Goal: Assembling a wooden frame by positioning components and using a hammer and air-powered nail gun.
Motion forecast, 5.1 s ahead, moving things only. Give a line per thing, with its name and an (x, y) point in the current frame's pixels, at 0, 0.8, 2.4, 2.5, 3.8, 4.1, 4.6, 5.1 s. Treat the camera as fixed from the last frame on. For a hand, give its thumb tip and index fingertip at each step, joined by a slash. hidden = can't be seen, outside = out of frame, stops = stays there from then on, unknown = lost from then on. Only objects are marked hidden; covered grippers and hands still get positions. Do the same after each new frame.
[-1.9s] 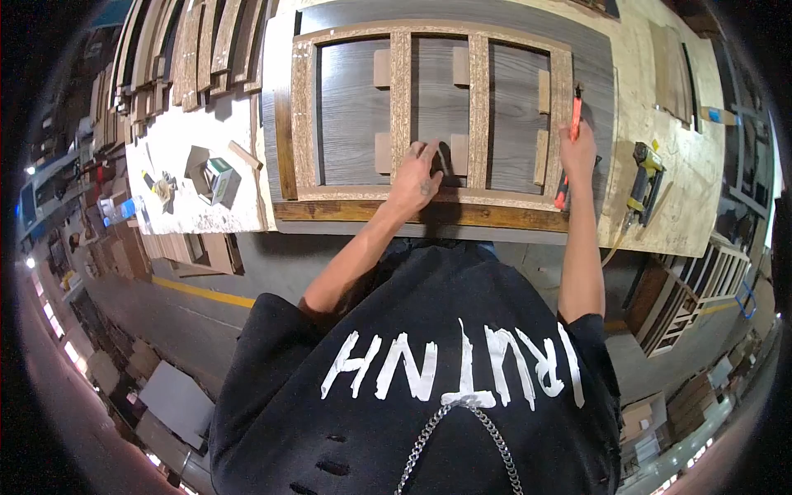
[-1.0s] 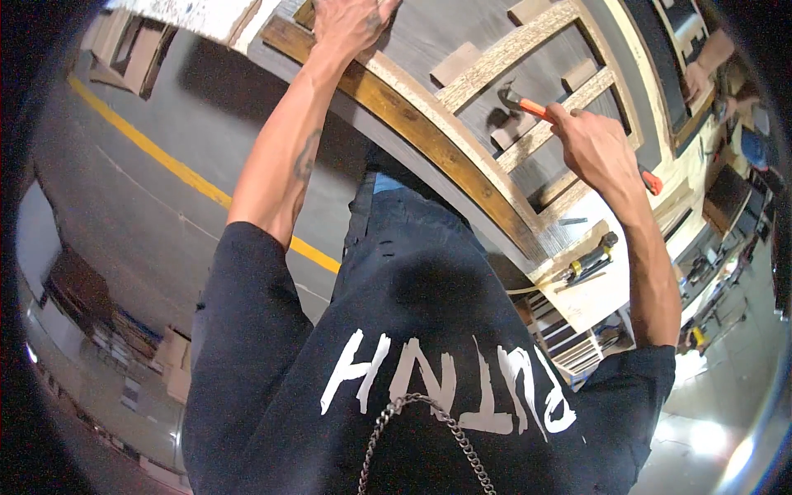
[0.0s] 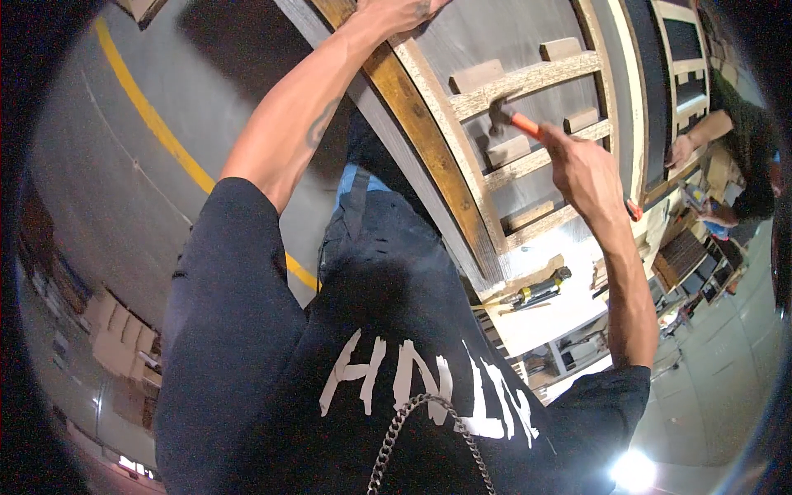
orange-handled claw hammer: (551, 139) (565, 135) (556, 231) (556, 231) (504, 196) (506, 195) (506, 191) (550, 221)
wooden frame with two crossbars: (520, 99) (527, 101) (539, 114) (539, 115) (528, 107) (528, 106) stops
left hand: outside outside (448, 93)/(467, 71) (440, 88)/(460, 66) (478, 149)/(482, 115) (479, 149)/(479, 129) stops
right hand: (556, 141)/(552, 128) (563, 130)/(556, 118) (552, 217)/(544, 221) (552, 216)/(544, 220) (491, 198)/(496, 196) (497, 196)/(497, 197) (495, 194)/(497, 196) (542, 213)/(541, 211)

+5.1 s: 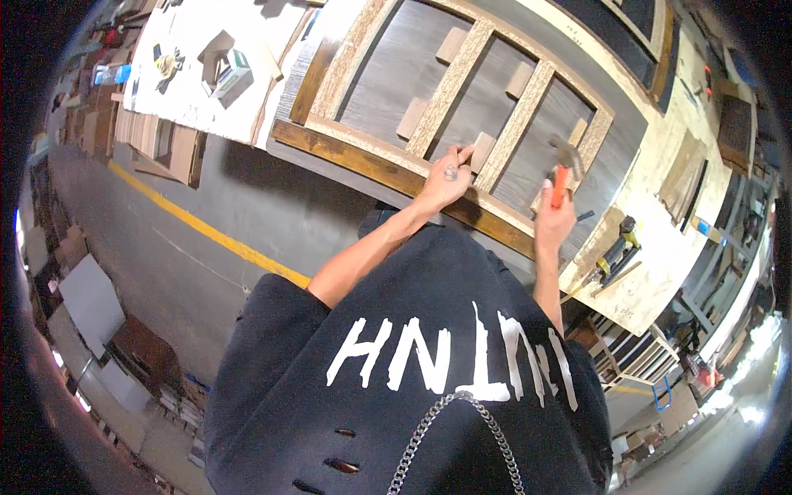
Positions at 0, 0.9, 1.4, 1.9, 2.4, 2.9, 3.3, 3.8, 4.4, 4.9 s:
orange-handled claw hammer: (559, 188) (600, 186) (604, 188) (615, 190) (607, 189) stops
wooden frame with two crossbars: (478, 101) (466, 102) (442, 95) (480, 98) (485, 104) (504, 93) (480, 104) (473, 107) (490, 96) (489, 97)
yellow air nail gun: (618, 249) (618, 249) (618, 249) (618, 249) (618, 249) (618, 249) (618, 249) (618, 249) (620, 248) (614, 273)
left hand: (460, 166)/(461, 149) (392, 175)/(403, 150) (385, 171)/(391, 147) (348, 78)/(329, 53) (363, 38)/(351, 26) (356, 22)/(333, 7) (378, 33)/(366, 24) (361, 45)/(353, 25) (535, 80)/(535, 45) (544, 101)/(525, 43)
right hand: (550, 185)/(554, 183) (585, 185)/(586, 181) (591, 193)/(591, 188) (607, 179)/(618, 184) (578, 158)/(593, 172) (614, 168)/(634, 182) (575, 148)/(589, 165) (566, 155)/(582, 171) (614, 220)/(627, 230) (614, 268)/(624, 275)

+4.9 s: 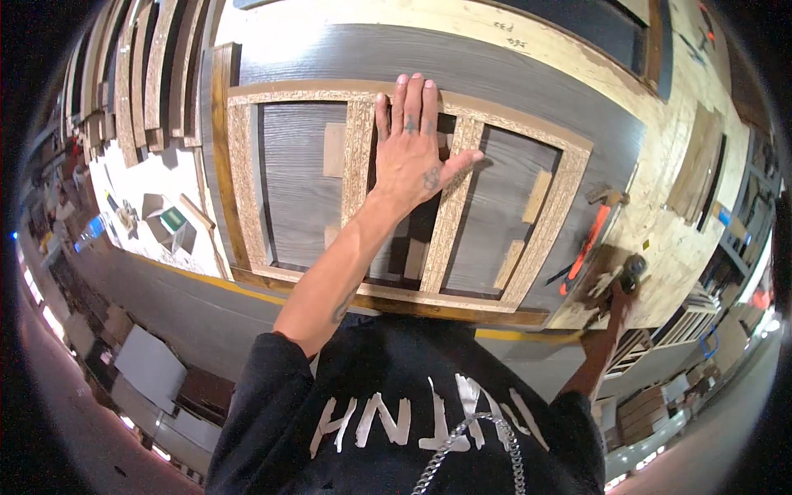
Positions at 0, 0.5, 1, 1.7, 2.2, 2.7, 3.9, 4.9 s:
wooden frame with two crossbars: (398, 198) (394, 180) (381, 178) (381, 175) (391, 183) (396, 191) (387, 325) (408, 203)
yellow air nail gun: (622, 278) (569, 199) (540, 158) (534, 157) (624, 172) (628, 238) hidden (620, 248)
left hand: (479, 160)/(427, 86) (481, 160)/(426, 87) (480, 162)/(436, 90) (482, 160)/(434, 90) (460, 148)/(428, 92) (265, 227)/(236, 218) (170, 273)/(150, 234) (269, 179)/(246, 154)
right hand: (620, 280)/(635, 280) (572, 216)/(584, 177) (546, 182)/(540, 138) (551, 198)/(535, 129) (600, 197)/(619, 196) (616, 244)/(631, 239) (673, 323)/(667, 261) (543, 245)/(580, 213)

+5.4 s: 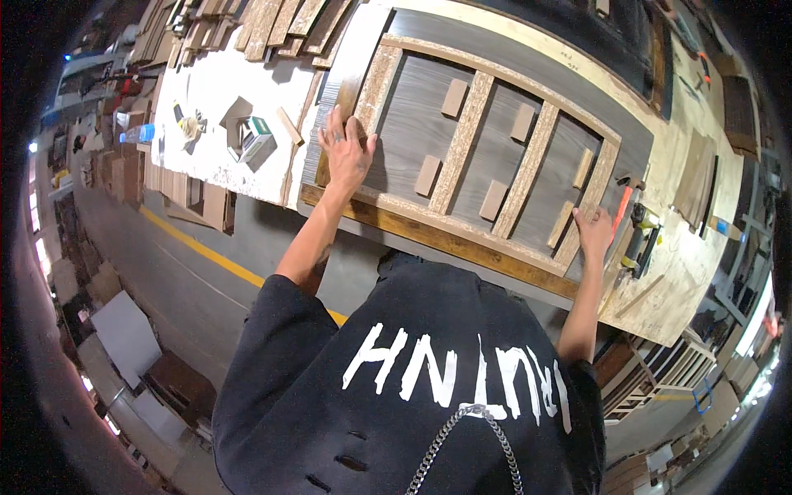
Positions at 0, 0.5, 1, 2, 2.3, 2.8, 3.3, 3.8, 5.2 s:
wooden frame with two crossbars: (489, 151) (487, 154) (488, 154) (481, 152) (479, 152) (483, 154) (496, 143) (532, 152) (495, 152)
left hand: (373, 135)/(354, 120) (378, 136)/(350, 112) (381, 135)/(353, 112) (357, 162)/(329, 142) (354, 162)/(327, 142) (328, 169)/(308, 158) (316, 183)/(302, 174) (322, 184)/(311, 174) (319, 182)/(304, 172)
right hand: (577, 209)/(594, 206) (577, 207)/(598, 207) (583, 206)/(601, 209) (566, 206)/(587, 208) (564, 203)/(586, 204) (564, 206)/(586, 206) (575, 205)/(592, 205) (591, 210)/(602, 226) (561, 231)/(584, 235)

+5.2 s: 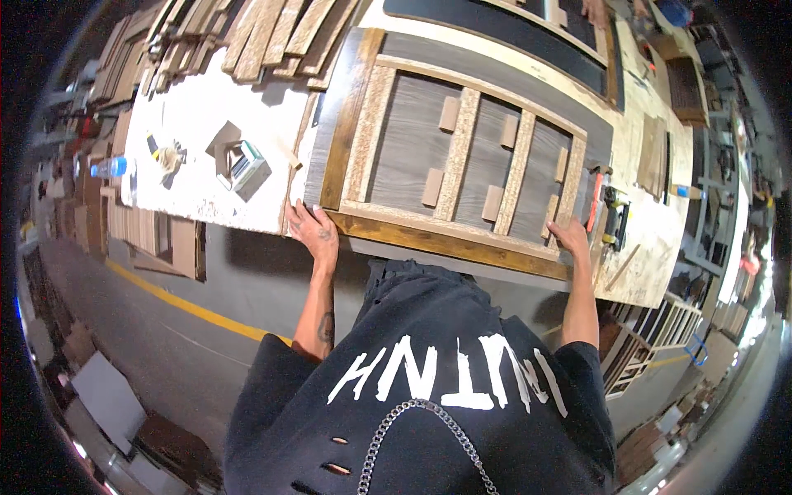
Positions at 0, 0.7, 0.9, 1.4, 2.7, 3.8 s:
left hand: (317, 207)/(299, 199) (377, 141)/(341, 123) (375, 141)/(341, 122) unknown

